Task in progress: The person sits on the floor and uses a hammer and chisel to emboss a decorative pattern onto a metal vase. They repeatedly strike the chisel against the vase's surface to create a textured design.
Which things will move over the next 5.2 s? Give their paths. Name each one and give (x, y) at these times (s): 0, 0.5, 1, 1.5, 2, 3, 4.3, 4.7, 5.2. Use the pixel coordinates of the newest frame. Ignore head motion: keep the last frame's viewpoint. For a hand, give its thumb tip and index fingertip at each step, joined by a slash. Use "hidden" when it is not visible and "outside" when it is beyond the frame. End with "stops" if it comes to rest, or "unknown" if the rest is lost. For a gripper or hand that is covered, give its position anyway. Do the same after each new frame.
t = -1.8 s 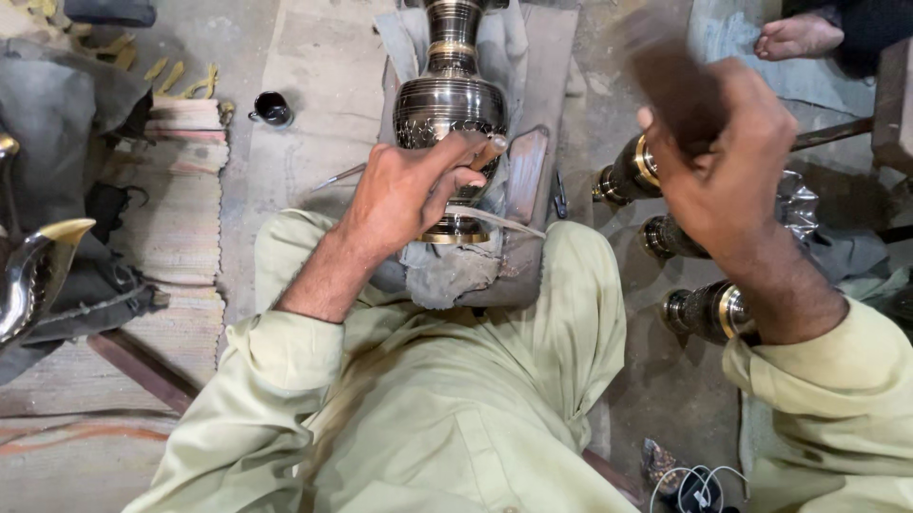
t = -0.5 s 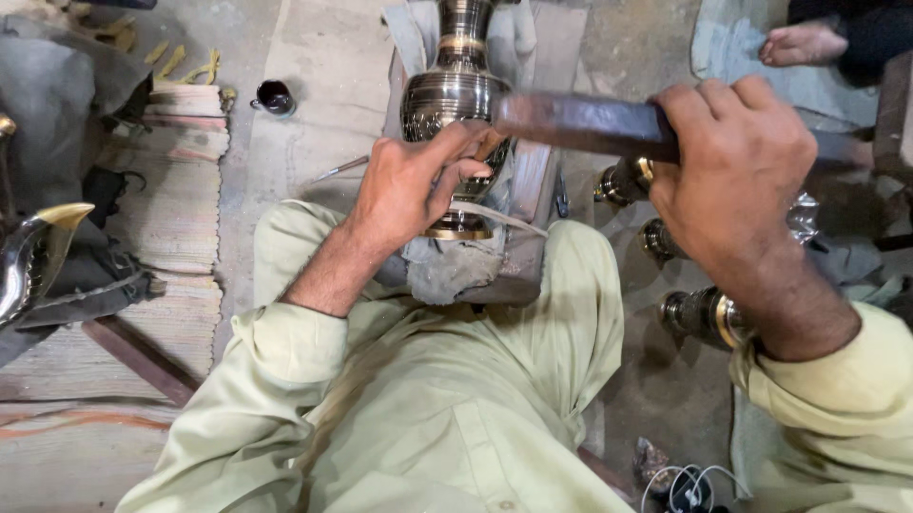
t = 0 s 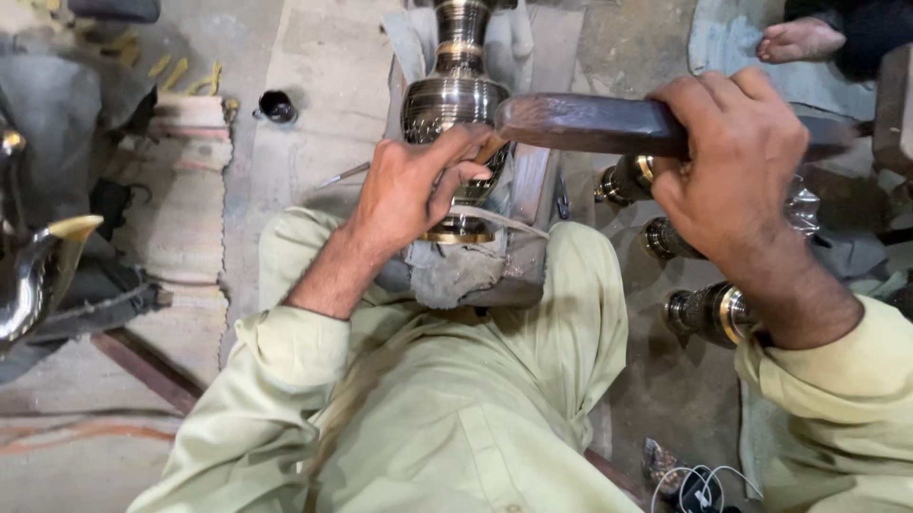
dark wooden mallet stick: (676, 128) (665, 140) (676, 137) (671, 141) (675, 124) (681, 128) (665, 98) (662, 61) (678, 92)
small wooden-handled chisel: (488, 148) (488, 161) (487, 156) (485, 163) (489, 161) (472, 158) (454, 153) (460, 153) (466, 158)
left hand: (462, 165)/(484, 127) (472, 177)/(481, 138) (462, 173)/(482, 138) (458, 177)/(485, 143) (451, 175)/(485, 144) (449, 174)/(472, 146) (441, 174)/(447, 137) (435, 172)/(455, 136) (436, 173)/(455, 144)
right hand: (660, 147)/(663, 107) (641, 147)/(667, 120) (661, 149)/(652, 111) (657, 146)/(661, 117) (658, 146)/(679, 108) (675, 137)/(661, 109) (652, 121)/(634, 81) (668, 105)/(646, 67) (665, 127)/(655, 81)

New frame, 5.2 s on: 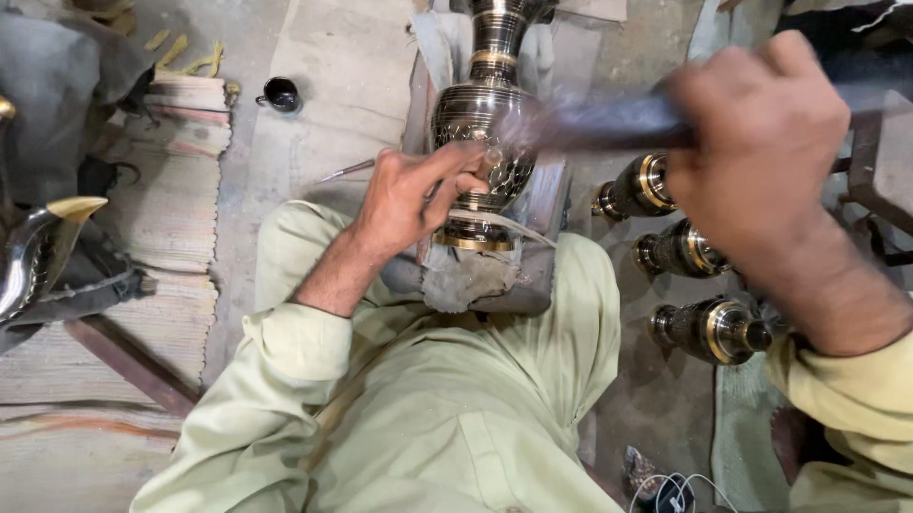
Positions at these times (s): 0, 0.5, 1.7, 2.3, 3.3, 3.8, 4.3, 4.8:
dark wooden mallet stick: (699, 117) (707, 138) (698, 149) (688, 143) (693, 153) (600, 290) (605, 258) (621, 100)
small wooden-handled chisel: (484, 165) (481, 166) (488, 169) (491, 170) (489, 177) (388, 174) (475, 158) (468, 156)
left hand: (452, 178)/(475, 152) (454, 180)/(479, 152) (457, 181)/(488, 156) (461, 184)/(484, 160) (458, 185)/(485, 160) (408, 192)/(395, 157) (488, 178)/(469, 142) (481, 176)/(462, 139)
right hand: (682, 149)/(678, 105) (668, 144)/(676, 104) (689, 160)/(674, 123) (664, 149)/(655, 111) (677, 163)/(666, 126) (585, 275)/(578, 274) (582, 275)/(580, 255) (611, 120)/(634, 97)

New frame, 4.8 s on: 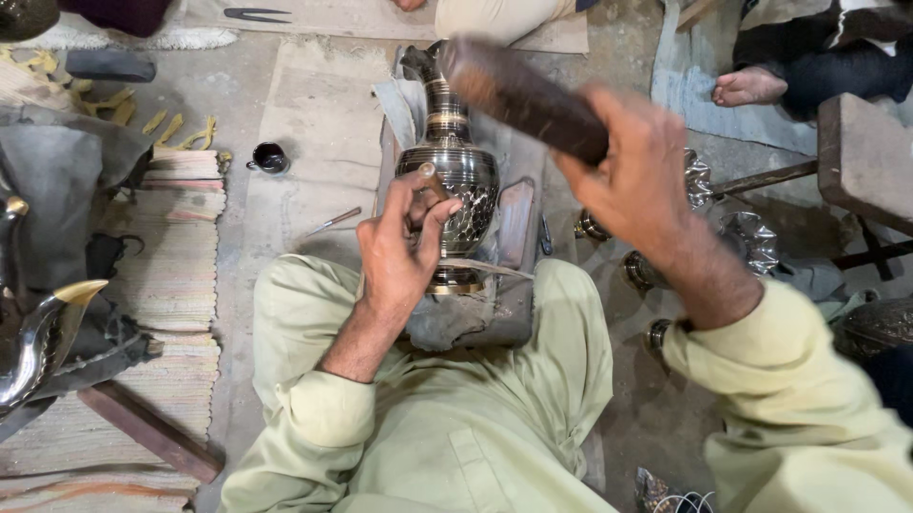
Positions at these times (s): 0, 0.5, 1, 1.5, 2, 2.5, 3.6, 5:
dark wooden mallet stick: (564, 121) (602, 102) (587, 85) (605, 76) (635, 112) (623, 119) (636, 130) (624, 141)
small wooden-handled chisel: (434, 184) (432, 192) (437, 197) (449, 186) (456, 181) (465, 181) (466, 185) (471, 199)
left hand: (448, 201)/(426, 170) (454, 204)/(430, 187) (454, 206)/(439, 176) (458, 205)/(444, 176) (455, 207)/(452, 168) (454, 210)/(457, 167) (455, 216)/(459, 173) (442, 223)/(463, 181)
right hand: (558, 139)/(574, 117) (594, 132)/(578, 98) (585, 110)/(593, 82) (580, 104)/(612, 72) (628, 128)/(618, 99) (620, 131)/(616, 111) (633, 145)/(622, 118) (626, 158)/(630, 139)

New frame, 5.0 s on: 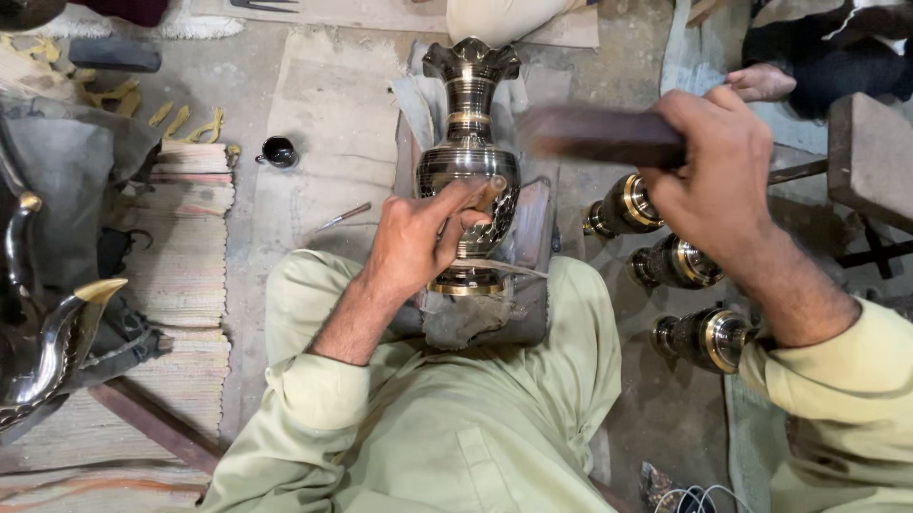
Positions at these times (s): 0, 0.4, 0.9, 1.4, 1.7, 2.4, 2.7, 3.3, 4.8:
dark wooden mallet stick: (649, 140) (659, 176) (568, 276) (548, 246) (566, 282) (616, 220) (645, 173) (669, 156) (643, 194)
small wooden-handled chisel: (488, 194) (474, 195) (481, 252) (490, 243) (439, 187) (524, 176) (520, 174) (523, 178) (536, 185)
engraved metal vase: (468, 171) (468, 171) (489, 173) (497, 173) (488, 168) stops
left hand: (457, 217)/(481, 175) (460, 208)/(474, 175) (492, 262)/(483, 233) (503, 263)/(498, 235) (451, 213)/(451, 173) (513, 204)/(526, 161) (511, 199)/(520, 162) (512, 201)/(523, 162) (521, 204)/(534, 172)
right hand: (649, 157)/(656, 138) (650, 203)/(652, 164) (507, 306)/(535, 278) (506, 277)/(529, 262) (543, 284)/(551, 270) (591, 241)/(610, 237) (647, 193)/(657, 160) (640, 183)/(666, 172) (639, 215)/(654, 186)

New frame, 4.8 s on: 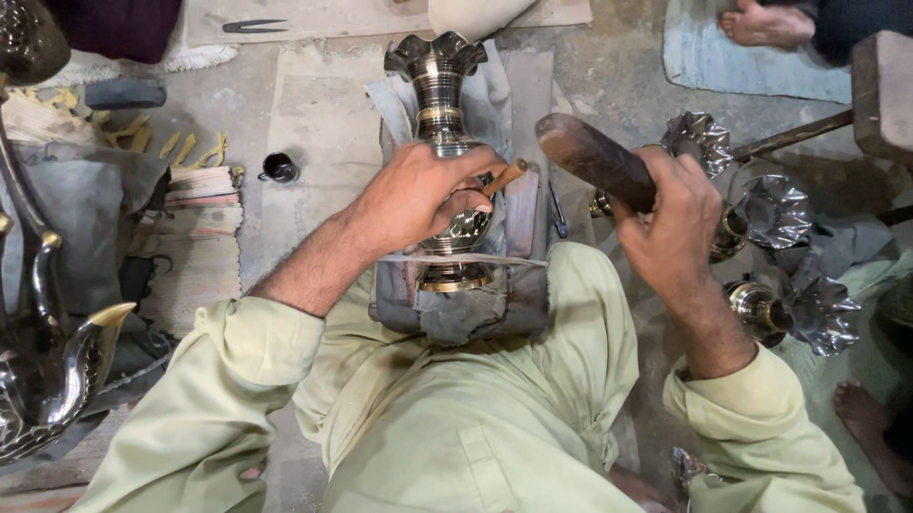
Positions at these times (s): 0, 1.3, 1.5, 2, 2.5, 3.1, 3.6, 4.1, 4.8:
dark wooden mallet stick: (621, 174) (619, 200) (622, 202) (586, 211) (571, 168) (602, 97) (632, 106) (633, 112) (648, 121)
small wooden-handled chisel: (501, 180) (499, 191) (501, 193) (461, 158) (453, 161) (464, 157) stops
left hand: (489, 201)/(497, 167) (487, 211)/(500, 178) (485, 216)/(500, 182) (463, 187)/(458, 142) (454, 184)/(452, 146) (463, 185)/(455, 143) (464, 183)/(460, 143) (464, 187)/(460, 146) (455, 182)/(457, 137)
right hand: (621, 196)/(630, 164) (621, 217)/(628, 177) (623, 223)/(631, 181) (567, 251)/(571, 230) (564, 192)/(583, 170) (606, 117)/(602, 88) (625, 113)/(612, 89) (622, 123)/(609, 90) (633, 145)/(620, 102)

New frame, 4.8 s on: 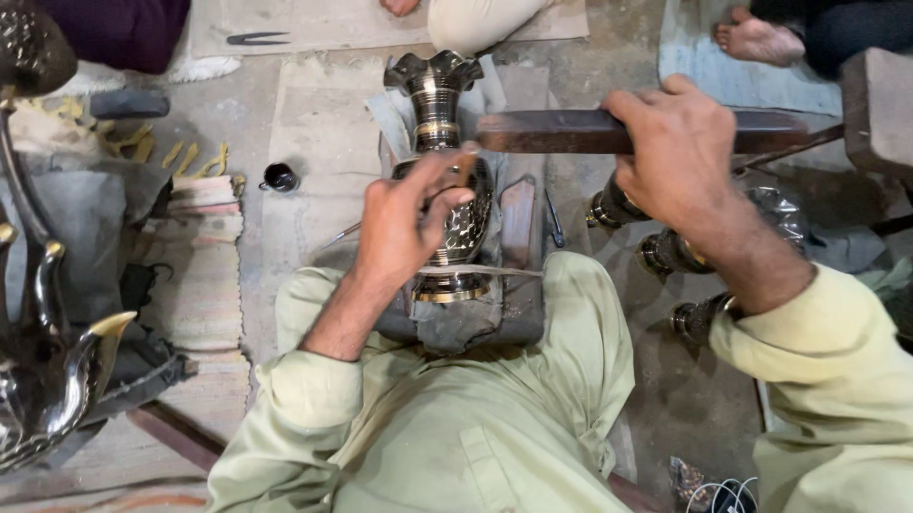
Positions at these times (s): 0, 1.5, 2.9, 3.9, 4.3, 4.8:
dark wooden mallet stick: (642, 133) (576, 181) (609, 179) (640, 173) (660, 163) (681, 137)
small wooden-handled chisel: (464, 167) (499, 179) (501, 174) (505, 184) (505, 191) (496, 167)
left hand: (455, 190)/(458, 147) (494, 208)/(500, 164) (493, 205)/(496, 167) (493, 211)/(505, 173) (489, 210)/(505, 173) (489, 200)/(482, 159)
right hand: (628, 155)/(614, 115) (562, 229)/(562, 200) (615, 203)/(626, 170) (605, 202)/(625, 183) (611, 206)/(630, 177) (618, 170)/(640, 155)

